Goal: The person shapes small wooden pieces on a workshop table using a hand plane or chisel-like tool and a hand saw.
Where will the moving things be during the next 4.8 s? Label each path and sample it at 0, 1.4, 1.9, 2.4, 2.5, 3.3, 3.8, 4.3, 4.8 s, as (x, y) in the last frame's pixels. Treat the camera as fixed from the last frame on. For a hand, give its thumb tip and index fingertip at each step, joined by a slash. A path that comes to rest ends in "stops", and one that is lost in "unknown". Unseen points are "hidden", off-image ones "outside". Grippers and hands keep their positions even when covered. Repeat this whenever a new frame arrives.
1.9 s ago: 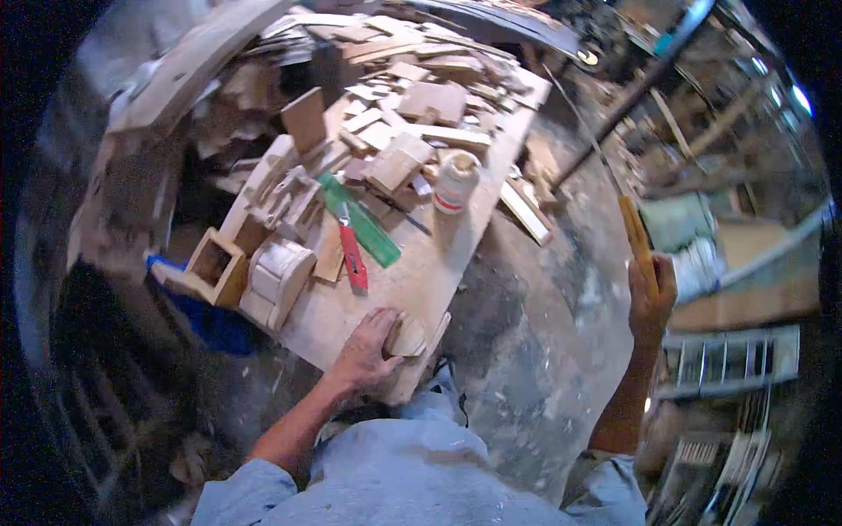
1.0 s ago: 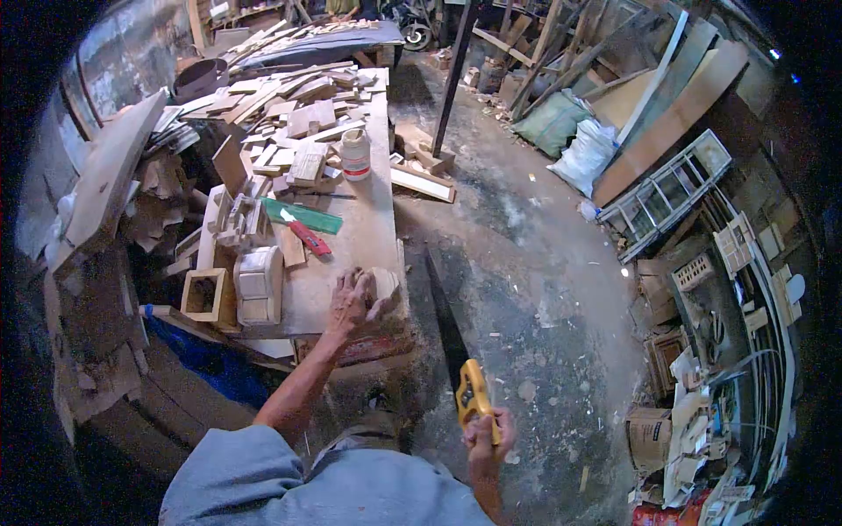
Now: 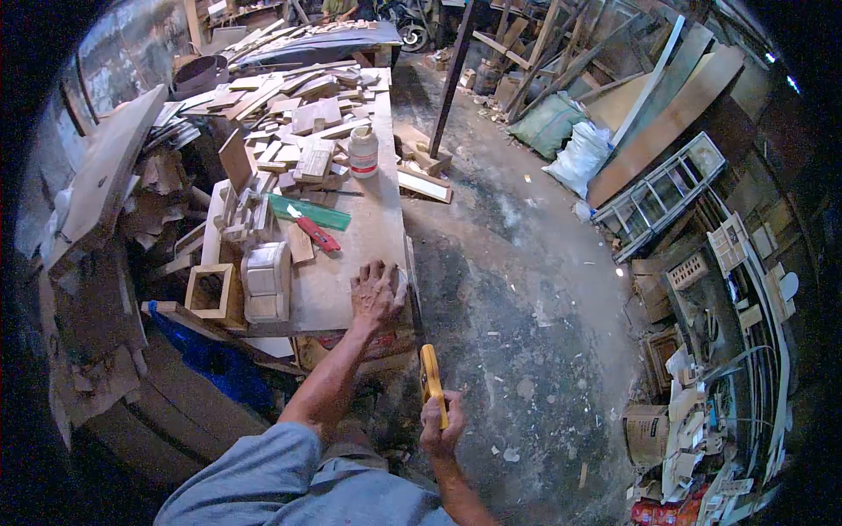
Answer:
hand saw with yellow handle: (424, 342) (417, 302) (425, 342) (423, 334) (414, 285) (413, 282) (413, 291) (422, 302) (423, 270)
right hand: (433, 400)/(435, 400) (430, 361)/(429, 367) (439, 392)/(433, 397) (437, 386)/(434, 390) (425, 348)/(426, 352) (421, 328)/(423, 337) (422, 339)/(422, 347) (426, 362)/(437, 338) (429, 334)/(439, 307)

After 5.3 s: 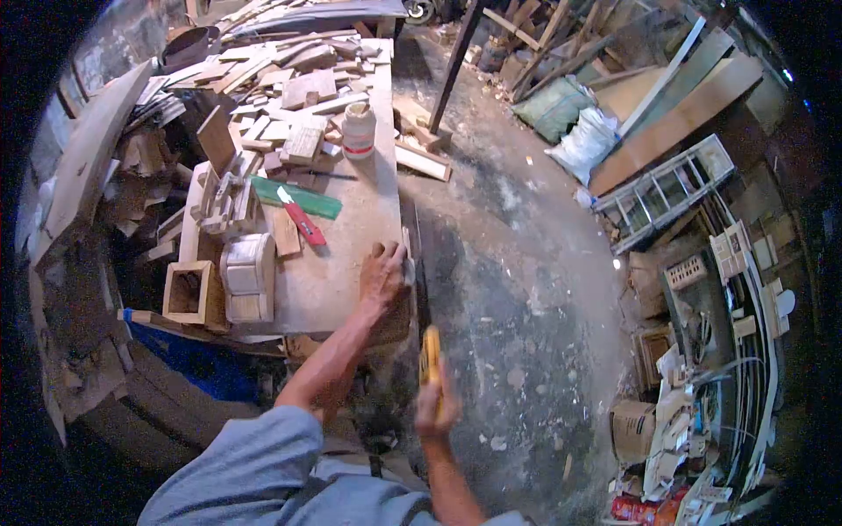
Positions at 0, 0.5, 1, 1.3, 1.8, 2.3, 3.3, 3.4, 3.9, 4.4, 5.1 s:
hand saw with yellow handle: (426, 318) (432, 314) (426, 256) (424, 285) (426, 256) (433, 267) (430, 325) (430, 292) (476, 372) (429, 269) (430, 284)
right hand: (431, 387)/(440, 362) (445, 378)/(448, 357) (438, 304)/(443, 286) (439, 334)/(443, 312) (440, 277)/(444, 261) (445, 289)/(443, 278) (433, 386)/(443, 360) (431, 362)/(440, 336) (493, 436)/(502, 412) (436, 328)/(448, 305) (434, 346)/(446, 322)

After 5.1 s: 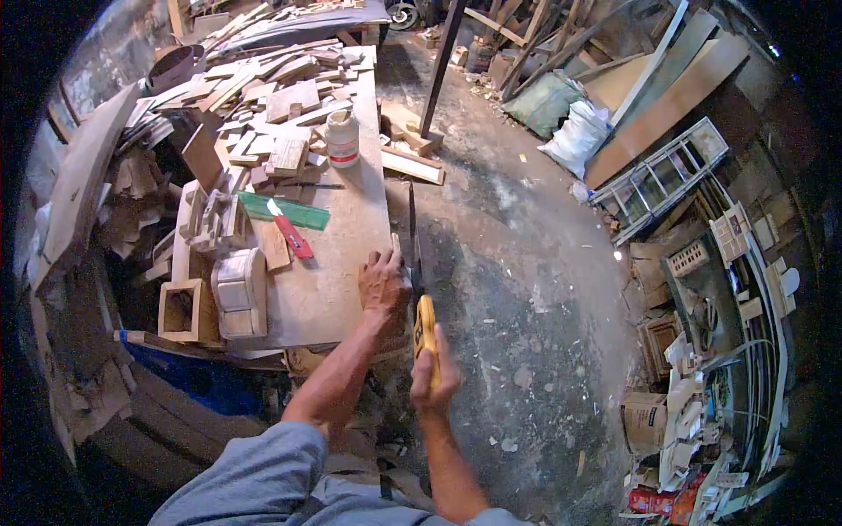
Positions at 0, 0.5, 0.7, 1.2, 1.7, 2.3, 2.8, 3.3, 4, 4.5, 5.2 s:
hand saw with yellow handle: (420, 289) (425, 353) (420, 293) (425, 351) (421, 294) (427, 318) (428, 317) (420, 275) (429, 318) (420, 311) (430, 313)
right hand: (428, 353)/(439, 327) (440, 412)/(445, 384) (427, 352)/(438, 327) (438, 414)/(444, 385) (433, 364)/(442, 339) (439, 374)/(448, 351) (432, 383)/(457, 353) (429, 309)/(441, 292) (449, 362)/(460, 338) (424, 375)/(438, 353) (448, 338)/(455, 319)

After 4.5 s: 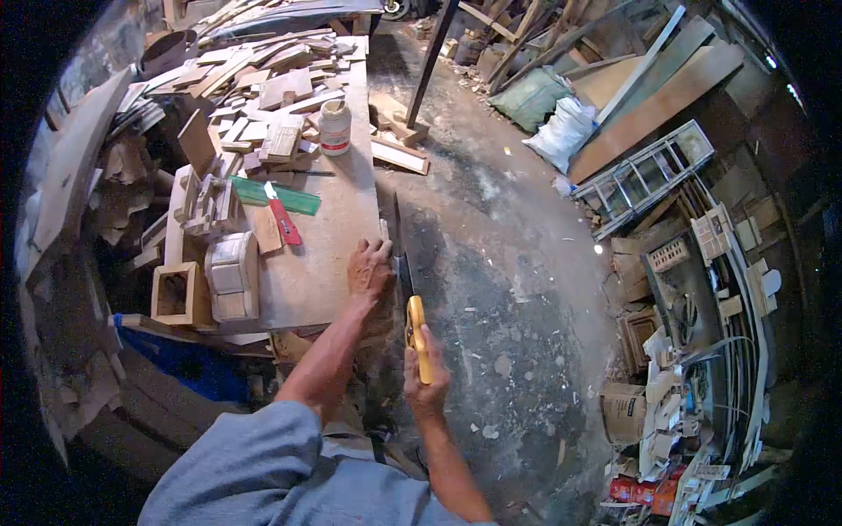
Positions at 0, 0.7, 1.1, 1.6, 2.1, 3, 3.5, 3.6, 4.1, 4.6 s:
hand saw with yellow handle: (409, 292) (420, 294) (406, 281) (416, 281) (414, 276) (438, 293) (431, 301) (445, 303) (420, 292) (408, 300)
small rounded wooden piece: (391, 266) (386, 265) (383, 269) (385, 269) (387, 270) (378, 263) (389, 238) (389, 240) (386, 271) (386, 274)
left hand: (387, 263)/(389, 248) (385, 268)/(386, 248) (383, 264)/(385, 253) (382, 264)/(381, 253) (383, 262)/(383, 252) (386, 259)/(382, 252) (393, 235)/(386, 222) (393, 235)/(387, 221) (389, 273)/(384, 248) (389, 275)/(381, 250)
right hand: (413, 353)/(426, 332) (437, 316)/(443, 300) (420, 304)/(429, 290) (429, 307)/(439, 291) (436, 300)/(441, 284) (449, 350)/(459, 329) (452, 356)/(456, 337) (465, 358)/(467, 340) (429, 357)/(443, 334) (414, 361)/(428, 336)

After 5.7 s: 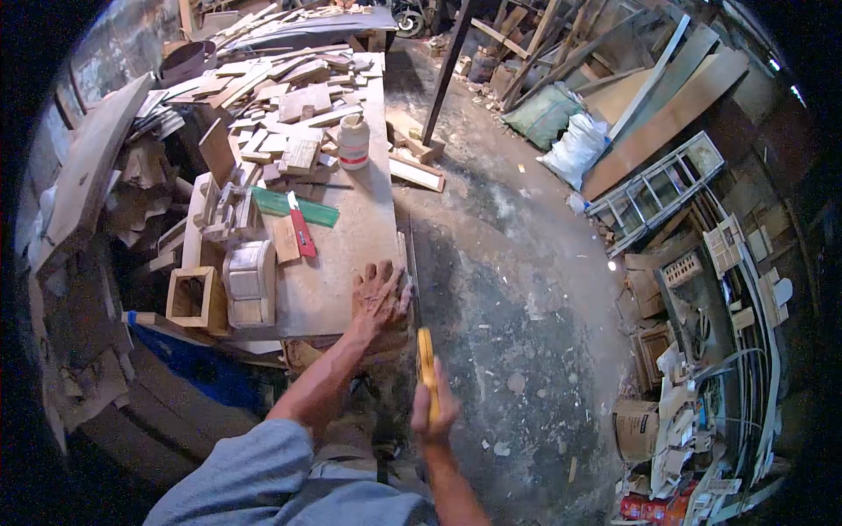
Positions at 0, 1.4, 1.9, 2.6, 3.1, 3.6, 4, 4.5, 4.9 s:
hand saw with yellow handle: (421, 322) (418, 295) (422, 342) (419, 306) (422, 324) (423, 288) (424, 298) (419, 273) (422, 272)
left hand: (405, 294)/(399, 271) (403, 295)/(398, 272) (401, 292)/(398, 265) (398, 266)/(393, 262) (399, 268)/(397, 260) (400, 267)/(397, 260) (398, 269)/(399, 261) stops
right hand: (424, 383)/(438, 358) (422, 355)/(436, 330) (426, 406)/(443, 378) (425, 363)/(433, 339) (427, 379)/(432, 355) (436, 339)/(441, 320) (436, 339)/(441, 319) (429, 298)/(435, 283) (433, 290)/(438, 277)

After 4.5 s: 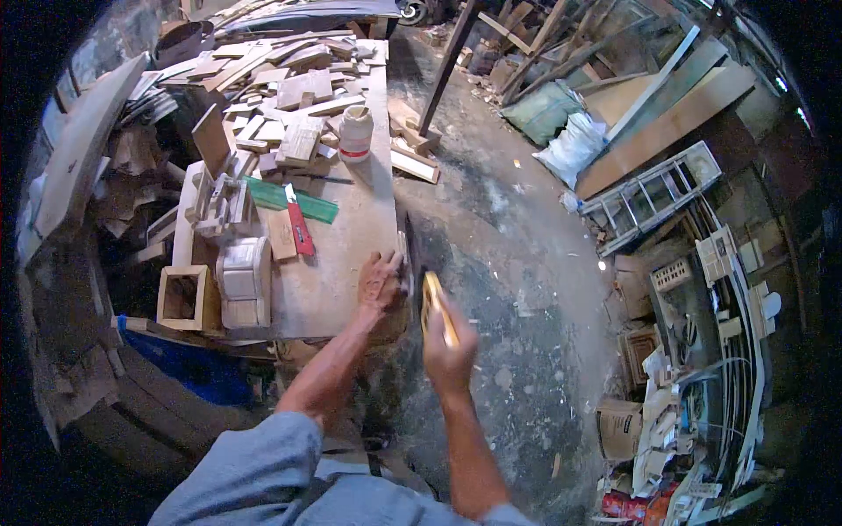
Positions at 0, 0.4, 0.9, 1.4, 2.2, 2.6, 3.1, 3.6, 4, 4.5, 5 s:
hand saw with yellow handle: (426, 281) (429, 281) (431, 289) (434, 282) (433, 285) (422, 266) (429, 280) (437, 323) (441, 328) (442, 308) (439, 295)
right hand: (436, 309)/(441, 292) (441, 301)/(444, 286) (448, 323)/(455, 306) (453, 311)/(454, 293) (451, 308)/(451, 291) (434, 292)/(438, 273) (444, 305)/(447, 285) (449, 374)/(458, 346) (449, 374)/(457, 346) (464, 354)/(463, 329) (454, 319)/(455, 299)

